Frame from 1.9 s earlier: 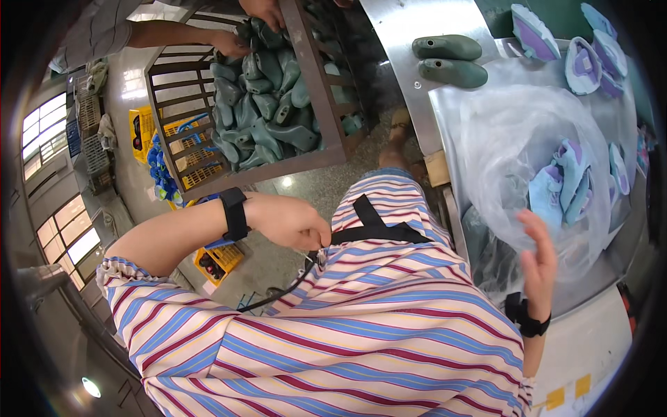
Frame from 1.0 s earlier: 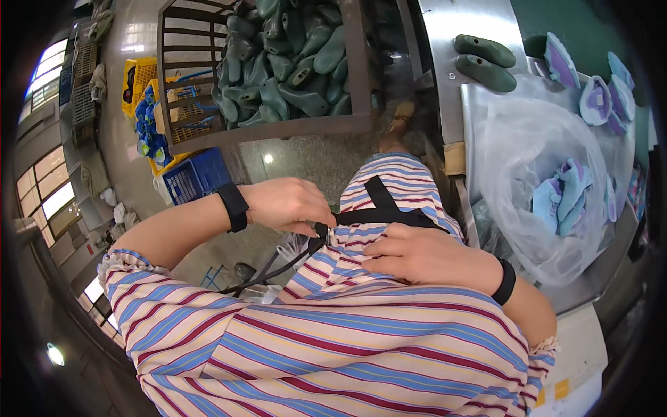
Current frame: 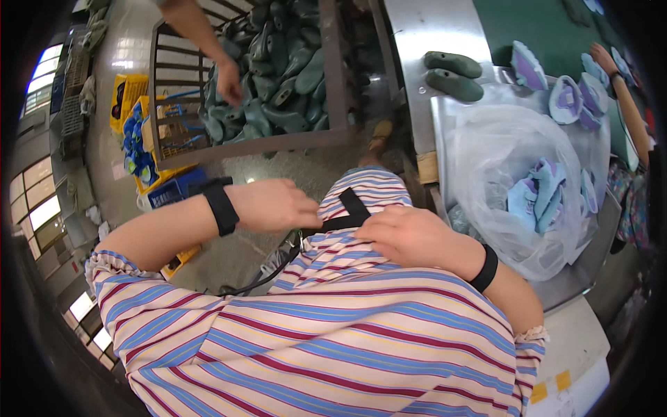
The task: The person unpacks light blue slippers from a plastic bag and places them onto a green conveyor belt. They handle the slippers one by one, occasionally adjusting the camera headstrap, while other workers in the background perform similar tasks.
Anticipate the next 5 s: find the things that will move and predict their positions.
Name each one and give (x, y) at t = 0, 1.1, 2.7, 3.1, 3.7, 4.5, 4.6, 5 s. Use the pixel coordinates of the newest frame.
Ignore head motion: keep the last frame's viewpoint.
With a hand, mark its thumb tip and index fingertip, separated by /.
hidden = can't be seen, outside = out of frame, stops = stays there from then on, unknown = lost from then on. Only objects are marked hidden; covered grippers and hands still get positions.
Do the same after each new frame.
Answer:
light blue slipper upper: hidden (531, 171) (529, 133) (546, 96) (513, 82) outside stops
light blue slipper upper: hidden (506, 201) (495, 184) (522, 167) (513, 155) (572, 137) stops
light blue slipper upper: hidden hidden hidden (530, 232) (537, 214) (544, 197) (540, 198) (518, 193)
left hand: (293, 228)/(314, 217) (542, 166)/(547, 164) (547, 128)/(552, 126) (564, 113)/(567, 112) (542, 81)/(538, 73) (565, 143)/(562, 145) (517, 194)/(527, 190) (517, 190)/(528, 162)
right hand: (379, 248)/(362, 235) (547, 218)/(555, 211) (555, 167)/(568, 160) (564, 200)/(576, 192) (584, 160)/(582, 159) (549, 216)/(550, 208) (543, 220)/(550, 212) (515, 235)/(526, 224)

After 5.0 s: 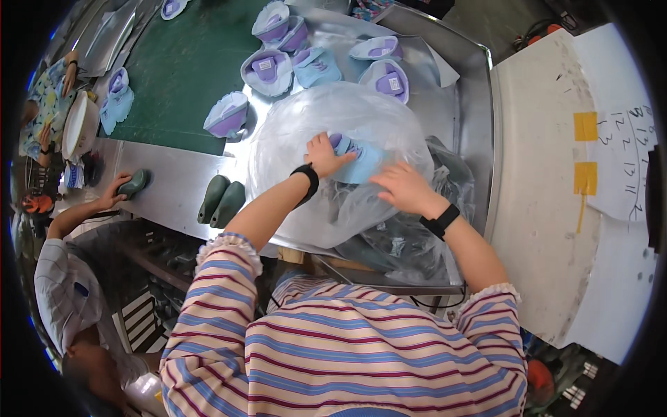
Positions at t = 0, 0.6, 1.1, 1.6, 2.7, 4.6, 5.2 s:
clear plastic bag: (339, 167) (339, 167) (332, 163) (337, 168) (503, 307) hidden hidden
clear plastic bag of slippers: hidden hidden hidden hidden (492, 372) (454, 313) (422, 224)
light blue slipper upper: (354, 160) (306, 173) (95, 78) hidden hidden hidden hidden
left hand: (349, 162)/(327, 137) (278, 185)/(277, 167) (115, 93)/(117, 93) (270, 180)/(255, 157) (407, 332)/(411, 321) (399, 337)/(420, 309) (290, 268)/(273, 243)
right hand: (384, 191)/(379, 171) (336, 176)/(326, 142) (375, 145)/(371, 108) (399, 135)/(392, 127) (487, 340)/(488, 338) unknown

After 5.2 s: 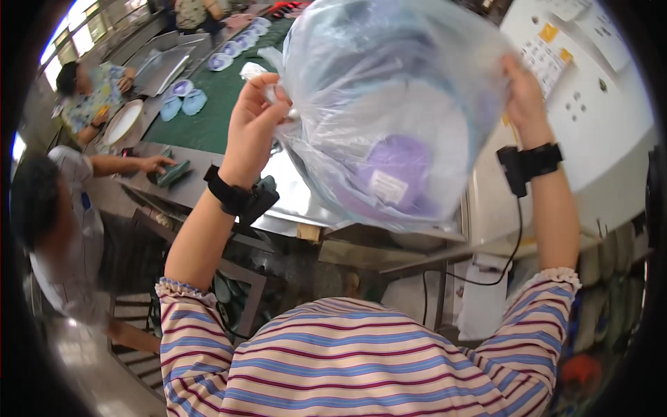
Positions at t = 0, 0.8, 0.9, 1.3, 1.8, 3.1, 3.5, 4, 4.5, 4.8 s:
clear plastic bag of slippers: (391, 115) (318, 134) (318, 133) (310, 128) (326, 121) (331, 112) (334, 111) (326, 133) (322, 124) (322, 121)
left hand: (289, 109)/(284, 83) (296, 148)/(295, 123) (299, 158)/(299, 137) (292, 128)/(293, 128) (295, 86)/(291, 75) (320, 146)/(321, 121) (326, 173)/(322, 167) (275, 168)/(266, 170) (256, 155)/(249, 144) (286, 149)/(283, 141)
right hand: (504, 60)/(495, 60) (332, 153)/(332, 142) (317, 154)/(320, 141) (334, 124)/(336, 121) (336, 121)/(334, 114) (337, 153)/(337, 140) (345, 150)/(345, 144) (394, 150)/(391, 138) (398, 130)/(395, 111) (378, 115)/(374, 103)

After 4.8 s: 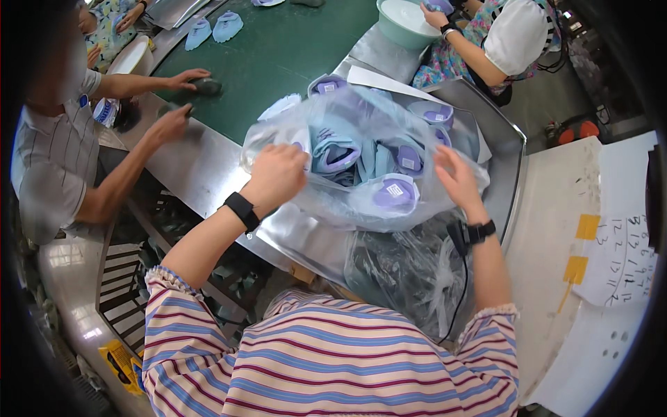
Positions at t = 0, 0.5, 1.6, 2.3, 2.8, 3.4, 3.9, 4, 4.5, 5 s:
clear plastic bag of slippers: (360, 162) (352, 156) (357, 181) (360, 171) stops
light blue slipper upper: (338, 149) (338, 149) (362, 168) (404, 189) (429, 139) (481, 119) (440, 128) stops
light blue slipper upper: hidden hidden (310, 186) (315, 144) (300, 149) (307, 148) (314, 148) (305, 143) (299, 140) (305, 135)
light blue slipper upper: hidden hidden hidden hidden hidden hidden hidden hidden (320, 204) (334, 202)
left hand: (299, 180)/(299, 166) (312, 187)/(300, 151) (308, 199)/(306, 167) (290, 152)/(293, 141) (267, 155)/(272, 141) (397, 157)/(390, 101) (283, 168)/(266, 126) (289, 187)/(270, 137) (273, 145)/(284, 135) (297, 129)/(294, 130)
right hand: (436, 171)/(438, 149) (378, 141)/(382, 119) (373, 183)/(375, 162) (435, 196)/(427, 182) (471, 142)/(462, 130) (527, 160)/(535, 157) (348, 184)/(345, 160) (341, 169)/(337, 145) (348, 225)/(347, 221) (363, 172)/(382, 138)

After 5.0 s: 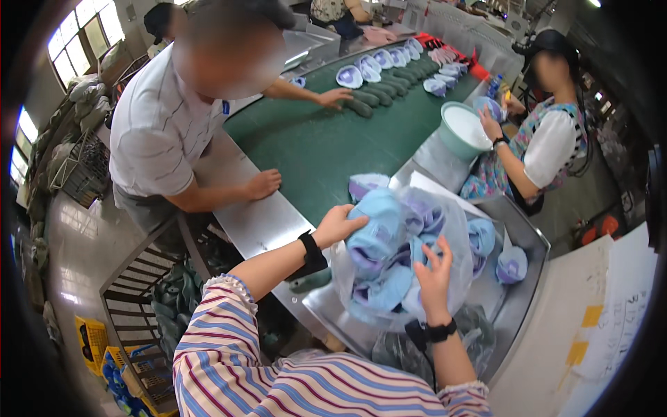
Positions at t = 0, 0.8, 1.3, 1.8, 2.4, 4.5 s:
light blue slipper upper: (376, 229) (287, 125) stops
light blue slipper upper: (388, 289) (390, 284) (394, 293) (403, 303) (445, 301) hidden
light blue slipper upper: hidden hidden hidden hidden (405, 283) (332, 106)
left hand: (371, 223)/(365, 221) (386, 281)/(395, 253) (383, 297)/(381, 275) (394, 302)/(392, 285) (372, 250)/(378, 238) (369, 223)/(368, 207)
right hand: (417, 268)/(437, 244) (402, 295)/(408, 268) (403, 317)/(416, 281) (434, 312)/(433, 301) (470, 296)/(464, 282) (401, 316)/(403, 303)

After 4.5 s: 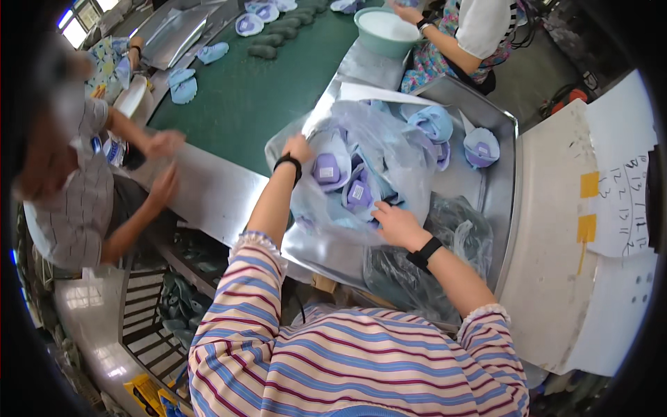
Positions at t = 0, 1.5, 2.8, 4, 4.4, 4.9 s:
light blue slipper upper: hidden (308, 142) (190, 93) stops
light blue slipper upper: (360, 191) (376, 163) (481, 190) stops
light blue slipper upper: hidden hidden (377, 177) (330, 179) (314, 185) (319, 100)
light blue slipper upper: hidden hidden (407, 172) (375, 200) (380, 166) (401, 139)
left hand: (317, 150)/(312, 135) (321, 166)/(328, 152) (377, 187)/(367, 181) (314, 172)/(329, 166) (306, 159)/(317, 163) (296, 90)/(309, 92)
right hand: (382, 231)/(379, 216) (389, 190)/(406, 155) (423, 172)/(425, 160) (393, 193)/(381, 165) (401, 173)/(395, 140) (427, 132)/(413, 121)

